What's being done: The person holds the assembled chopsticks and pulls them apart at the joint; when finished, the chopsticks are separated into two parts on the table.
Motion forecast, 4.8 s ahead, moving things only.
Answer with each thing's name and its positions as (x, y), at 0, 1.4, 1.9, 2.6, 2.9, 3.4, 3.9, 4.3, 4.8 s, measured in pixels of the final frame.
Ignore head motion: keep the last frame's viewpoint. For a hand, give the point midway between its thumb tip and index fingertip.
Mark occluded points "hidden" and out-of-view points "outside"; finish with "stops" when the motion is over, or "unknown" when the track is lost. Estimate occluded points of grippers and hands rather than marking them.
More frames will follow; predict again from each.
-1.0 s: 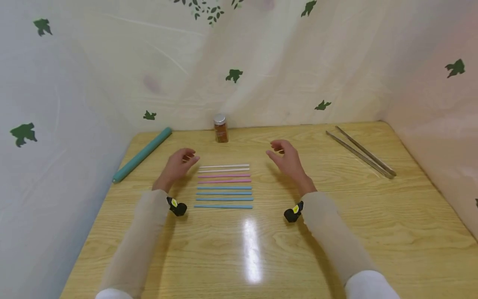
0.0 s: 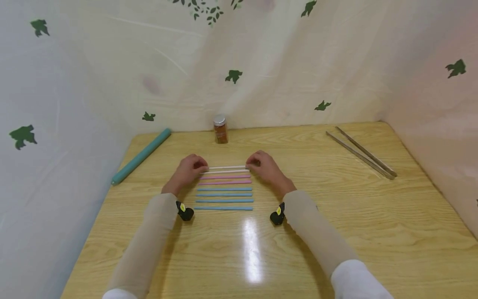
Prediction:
white chopstick tip half: (213, 168) (225, 162) (227, 164) (229, 164) (228, 163) (227, 160) stops
white chopstick handle half: (237, 167) (248, 160) (243, 163) (241, 164) (241, 163) (240, 160) stops
left hand: (208, 167) (225, 164) (229, 165) (231, 165) (230, 165) (229, 161) (227, 160) stops

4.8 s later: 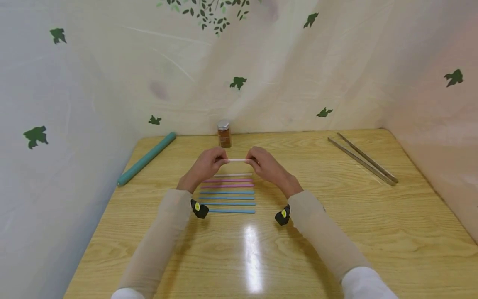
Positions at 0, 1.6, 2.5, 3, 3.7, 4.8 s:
white chopstick tip half: (229, 160) hidden (260, 150) (269, 152) (275, 154) (271, 155)
white chopstick handle half: (246, 160) (298, 154) (309, 153) (306, 152) stops
right hand: (247, 162) (291, 155) (306, 153) (301, 153) (299, 154) (293, 149)

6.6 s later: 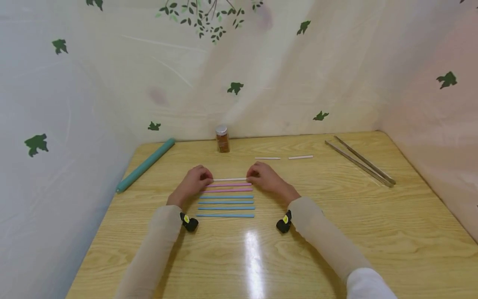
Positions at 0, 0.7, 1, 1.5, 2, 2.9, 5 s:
white chopstick tip half: (217, 180) (227, 172) (230, 171) (232, 172) (233, 171) (233, 169) (191, 166)
white chopstick handle half: (240, 179) (248, 172) (247, 171) (247, 171) (246, 171) (247, 169) (294, 158)
left hand: (213, 180) (227, 174) (232, 174) (236, 174) (236, 173) (235, 169) (198, 166)
right hand: (248, 178) (250, 172) (245, 171) (241, 173) (243, 173) (247, 170) (291, 159)

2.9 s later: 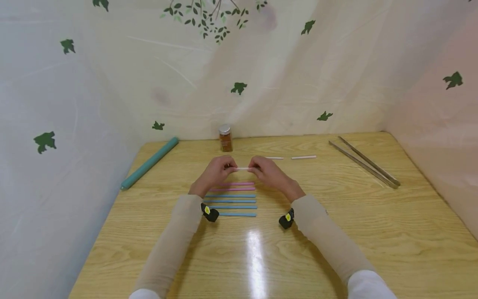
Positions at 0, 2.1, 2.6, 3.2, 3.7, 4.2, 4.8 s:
white chopstick tip half: (236, 169) (195, 165) (223, 165) (268, 163) (274, 166) stops
white chopstick handle half: (249, 169) (298, 159) (309, 162) stops
left hand: (238, 169) (201, 166) (228, 165) (268, 162) (275, 165) stops
right hand: (250, 170) (294, 159) (308, 161) (310, 163) (306, 163) stops

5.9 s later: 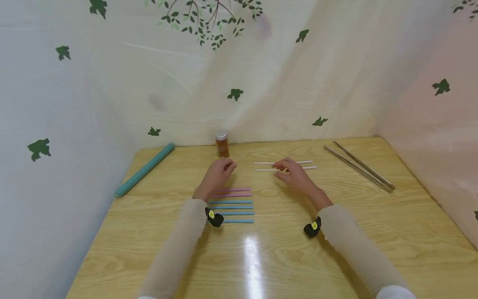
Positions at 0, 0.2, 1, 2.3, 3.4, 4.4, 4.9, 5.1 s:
pink chopstick tip half: (219, 190) (219, 190) (213, 192) (227, 185) (208, 179) (250, 179) (263, 178) (267, 178)
pink chopstick handle half: (239, 189) (239, 189) (239, 190) (242, 184) (262, 177) (299, 172) (309, 173) (309, 174)
left hand: (237, 166) (226, 171) (210, 190) (229, 185) (214, 180) (251, 179) (266, 178) (269, 177)
right hand: (274, 170) (268, 174) (248, 187) (239, 183) (259, 178) (296, 172) (307, 172) (305, 173)

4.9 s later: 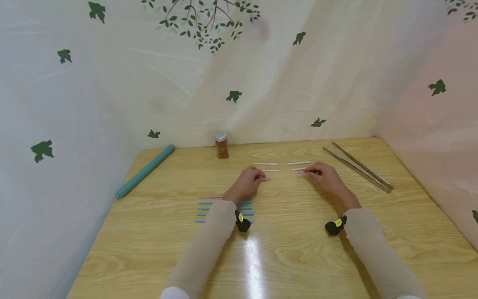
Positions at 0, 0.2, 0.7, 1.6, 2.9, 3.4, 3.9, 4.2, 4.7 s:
pink chopstick tip half: (211, 198) (211, 198) (211, 198) (211, 198) (211, 198) (214, 198) (219, 195) (225, 194) (227, 194)
left hand: (265, 179) (268, 179) (271, 177) (267, 174) (213, 194) (217, 195) (224, 193) (230, 193) (234, 193)
right hand: (306, 173) (304, 174) (301, 175) (298, 173) (246, 193) (244, 196) (247, 191) (244, 189) (241, 192)

